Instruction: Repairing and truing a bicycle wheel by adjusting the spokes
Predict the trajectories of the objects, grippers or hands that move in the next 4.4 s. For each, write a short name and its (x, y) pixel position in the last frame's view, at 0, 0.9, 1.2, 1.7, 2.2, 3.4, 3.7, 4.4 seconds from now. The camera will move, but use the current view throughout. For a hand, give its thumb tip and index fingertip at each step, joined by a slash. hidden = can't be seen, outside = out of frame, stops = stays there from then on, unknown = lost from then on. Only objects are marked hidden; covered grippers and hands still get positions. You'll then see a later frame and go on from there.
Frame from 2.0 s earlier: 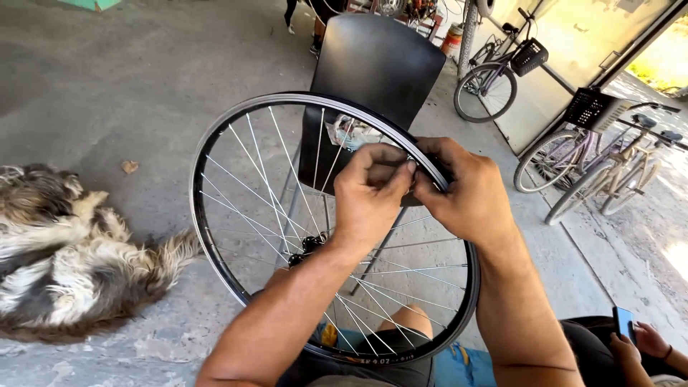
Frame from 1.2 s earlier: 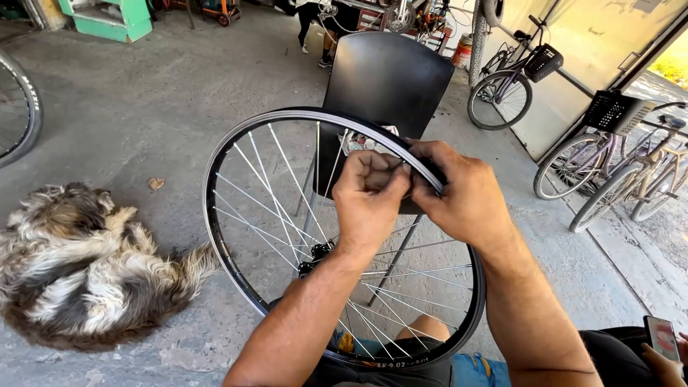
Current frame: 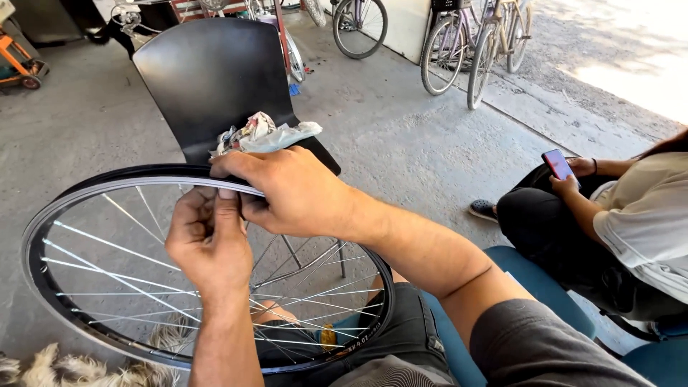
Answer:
black-rimmed bicycle wheel: (210, 271) (211, 274) (206, 276) (201, 279) (200, 282) (200, 284) (200, 282) (210, 277)
left hand: (228, 187)/(225, 192) (218, 185)/(208, 195) (207, 187)/(203, 191) (210, 188)/(194, 185) (218, 188)/(197, 187) (208, 191)/(199, 188) (216, 189)/(203, 188) (226, 203)/(216, 192)

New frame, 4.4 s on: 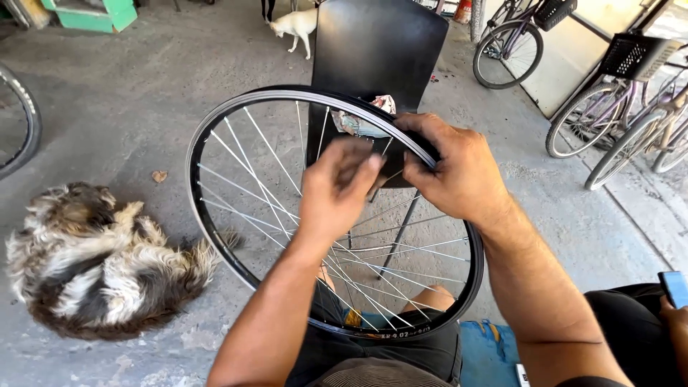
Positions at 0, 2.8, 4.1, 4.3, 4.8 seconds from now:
black-rimmed bicycle wheel: (333, 215) (539, 217) (528, 232) (445, 244) (411, 230)
silver wire spoke: hidden (359, 121) (408, 234) (400, 235) (435, 260)
left hand: (378, 161)/(373, 148) (372, 161)/(377, 161) (415, 255)/(412, 243) (409, 226)/(412, 246) (415, 234)/(423, 246)
right hand: (405, 155)/(394, 123) (544, 199)/(527, 157) (507, 196)/(502, 166) (489, 179)/(511, 136) (461, 310)/(462, 281)

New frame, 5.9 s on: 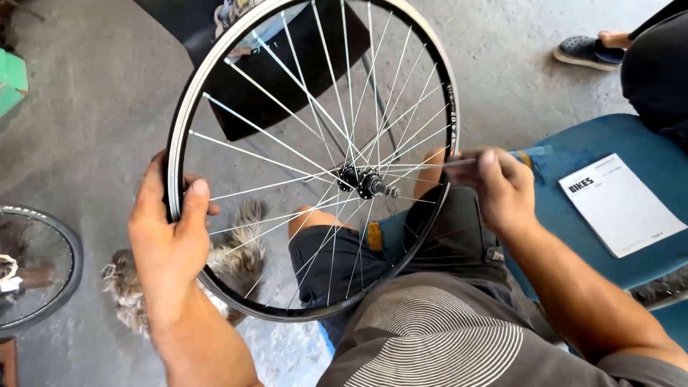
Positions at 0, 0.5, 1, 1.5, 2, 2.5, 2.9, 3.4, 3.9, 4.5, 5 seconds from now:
black-rimmed bicycle wheel: (323, 164) (322, 155) (314, 161) (315, 149) (309, 145) (314, 151) (225, 153) (203, 167) (212, 156) (276, 151) (287, 159)
silver wire spoke: (441, 166) (459, 140) (324, 118) (374, 106) (363, 128) (349, 121) hidden hidden hidden (336, 123) (353, 135)
small metal spoke nipple: hidden hidden hidden hidden hidden hidden hidden (301, 43) (281, 42) (371, 10) (419, 21)
left hand: (198, 183)/(181, 154) (212, 112)/(198, 59) outside/(293, 31) outside/(297, 7) (386, 65)/(367, 63) (344, 132)/(361, 140) (224, 147)/(231, 169) (208, 181)/(204, 196) (197, 163)/(222, 183) (327, 137)/(340, 175) (347, 146)/(352, 184)
right hand: (483, 160)/(460, 168) (487, 122)/(473, 140) (312, 120)/(311, 78) (379, 95)/(391, 67) (360, 110)/(379, 98) (362, 61)/(381, 7) outside (301, 48)/(309, 39) (284, 47)/(290, 43) (374, 17)/outside (422, 30)/(412, 11)

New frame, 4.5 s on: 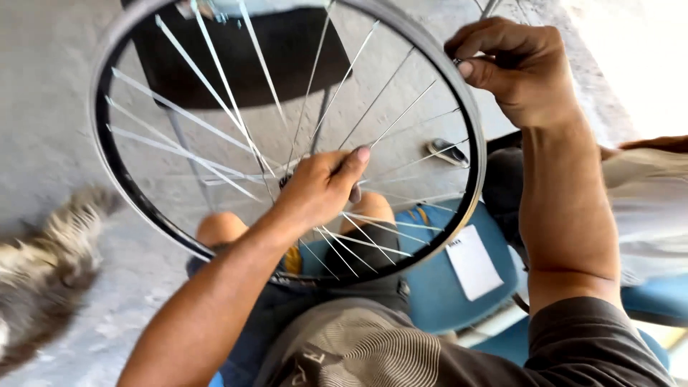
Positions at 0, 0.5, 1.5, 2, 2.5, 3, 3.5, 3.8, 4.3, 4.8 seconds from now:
black-rimmed bicycle wheel: (290, 145) (291, 157) (277, 161) (267, 160) (257, 183) (267, 225) (277, 225) (269, 222) (257, 214) (239, 214)
silver wire spoke: (376, 141) (389, 158) (387, 166) (378, 169) (345, 162) hidden hidden hidden hidden hidden
small metal spoke nipple: (457, 62) (479, 89) (474, 100) (463, 99) hidden hidden hidden hidden hidden hidden
left hand: (366, 151)/(353, 192) (382, 167)/(363, 204) (374, 181)/(346, 214) (366, 186)/(341, 216) (352, 174)/(346, 173) (353, 99)/(361, 100) (337, 90)/(336, 95) (332, 83)/(330, 86) (306, 67)/(279, 70) (298, 71)/(257, 64)
right hand: (460, 69)/(461, 53) (478, 96)/(478, 80) (480, 111)/(479, 96) (483, 111)/(467, 94) (417, 134)/(420, 77) (385, 152)/(371, 71) (378, 151)/(358, 74) (366, 139)/(350, 57) (353, 122)/(328, 42) (332, 120)/(300, 40)

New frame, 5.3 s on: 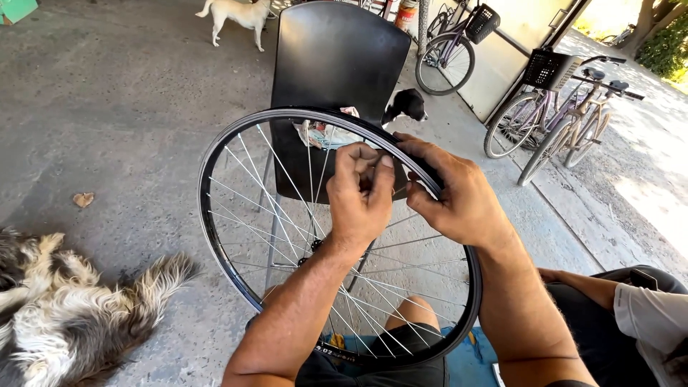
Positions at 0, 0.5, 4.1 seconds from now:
black-rimmed bicycle wheel: (337, 239) (335, 238) (522, 274)
left hand: (382, 162)/(373, 158) (395, 164)/(379, 159) (395, 206)/(395, 206)
right hand: (408, 188)/(398, 145) (410, 188)/(398, 146) (512, 228)/(531, 193)

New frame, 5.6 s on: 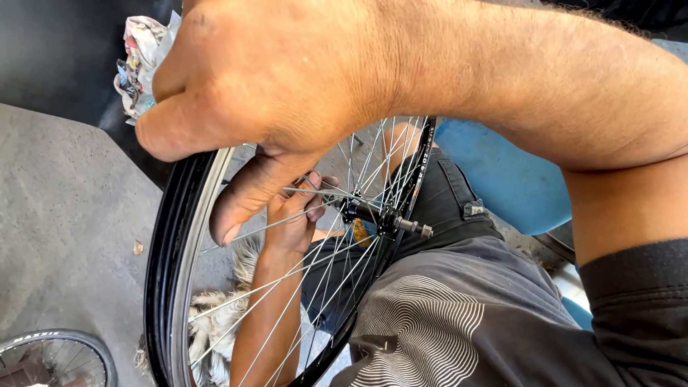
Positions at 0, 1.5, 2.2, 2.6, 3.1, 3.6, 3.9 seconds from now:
black-rimmed bicycle wheel: (317, 210) (294, 187) (242, 202) (275, 211) (260, 209) (259, 213) (270, 190)
silver wire spoke: (301, 190) (358, 210) (376, 131) (241, 167) (261, 144) (260, 164) (273, 144)
left hand: (316, 177)/(318, 171) (299, 156)/(300, 157) (91, 254)/(31, 201) (133, 87)/(144, 76) (129, 72)/(135, 73) (230, 123)/(240, 125) (258, 151)/(293, 167)
right hand: (220, 248)/(204, 125) (390, 227)/(372, 211) (385, 100)/(373, 121) (240, 184)/(223, 149) (268, 145)/(251, 118) (278, 175)/(279, 152) (237, 56)/(223, 13)

